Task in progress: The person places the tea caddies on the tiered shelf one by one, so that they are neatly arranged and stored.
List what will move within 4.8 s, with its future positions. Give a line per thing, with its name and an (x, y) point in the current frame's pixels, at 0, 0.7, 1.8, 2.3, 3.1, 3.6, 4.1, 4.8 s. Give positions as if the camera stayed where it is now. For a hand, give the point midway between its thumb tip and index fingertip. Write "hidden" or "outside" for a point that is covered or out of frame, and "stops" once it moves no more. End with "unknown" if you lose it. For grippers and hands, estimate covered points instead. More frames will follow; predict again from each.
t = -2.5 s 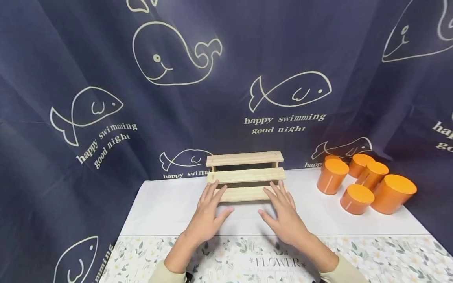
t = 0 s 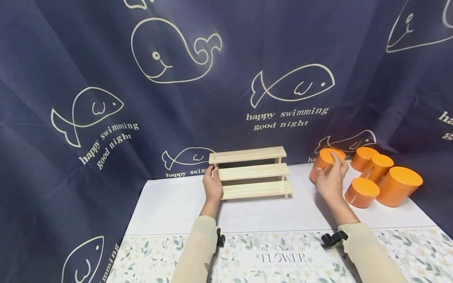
tall orange tea caddy: (326, 166) (307, 153) (258, 157) (240, 156) (228, 150) (224, 146) stops
right hand: (332, 160) (315, 149) (263, 153) (244, 151) (233, 146) (232, 149) stops

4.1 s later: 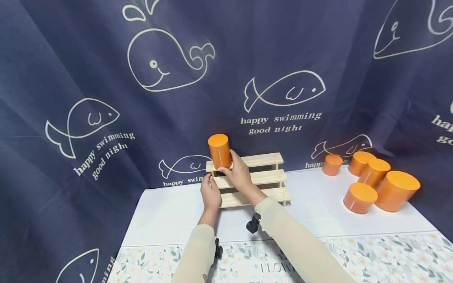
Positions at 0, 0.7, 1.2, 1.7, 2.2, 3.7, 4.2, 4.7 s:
right hand: (228, 159) (229, 158) (230, 159) (243, 169) (262, 176) (363, 168) (396, 170) (411, 180)

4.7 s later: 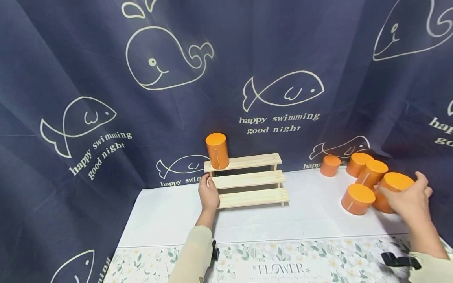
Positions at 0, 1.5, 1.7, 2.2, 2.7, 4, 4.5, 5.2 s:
large orange tea caddy: (392, 192) (395, 181) (387, 183) (379, 181) (357, 175) (326, 182) (308, 180) (289, 178)
right hand: (409, 181) (426, 168) (416, 168) (391, 165) (374, 161) (339, 163) (320, 161) (294, 161)

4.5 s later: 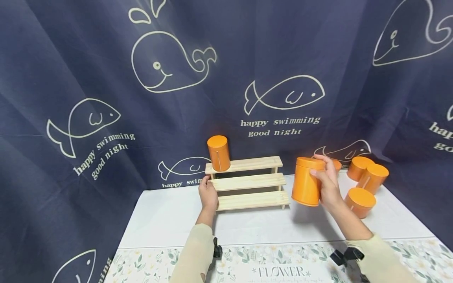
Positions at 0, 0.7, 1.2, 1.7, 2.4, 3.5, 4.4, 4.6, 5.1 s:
large orange tea caddy: (308, 182) (290, 180) (276, 174) (264, 169) (252, 161) (243, 151) stops
right hand: (320, 164) (294, 163) (285, 162) (271, 160) (258, 156) (250, 156) (250, 159) (252, 158) (269, 165)

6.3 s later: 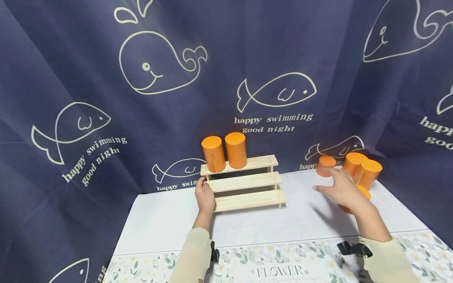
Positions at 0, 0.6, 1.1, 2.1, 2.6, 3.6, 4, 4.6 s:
short wide orange tea caddy: (357, 198) (351, 199) (351, 199) (325, 180) (314, 177) (290, 167) (275, 163) (262, 159)
right hand: (324, 178) (351, 196) (357, 195) (333, 171) (319, 172) (298, 162) (283, 161) (269, 155)

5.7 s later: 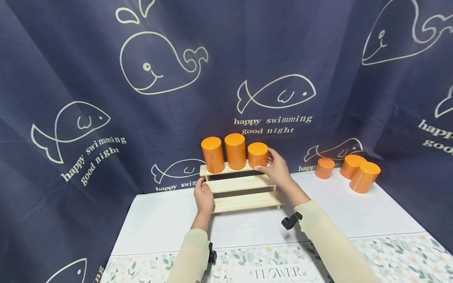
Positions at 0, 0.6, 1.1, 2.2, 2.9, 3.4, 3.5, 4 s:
small dark orange tea caddy: (324, 168) (324, 168) (324, 168) hidden (324, 167) (320, 167) (317, 167) (306, 165)
right hand: (265, 157) (264, 159) (268, 159) (317, 161) (328, 165) (326, 163) (325, 163) (313, 162)

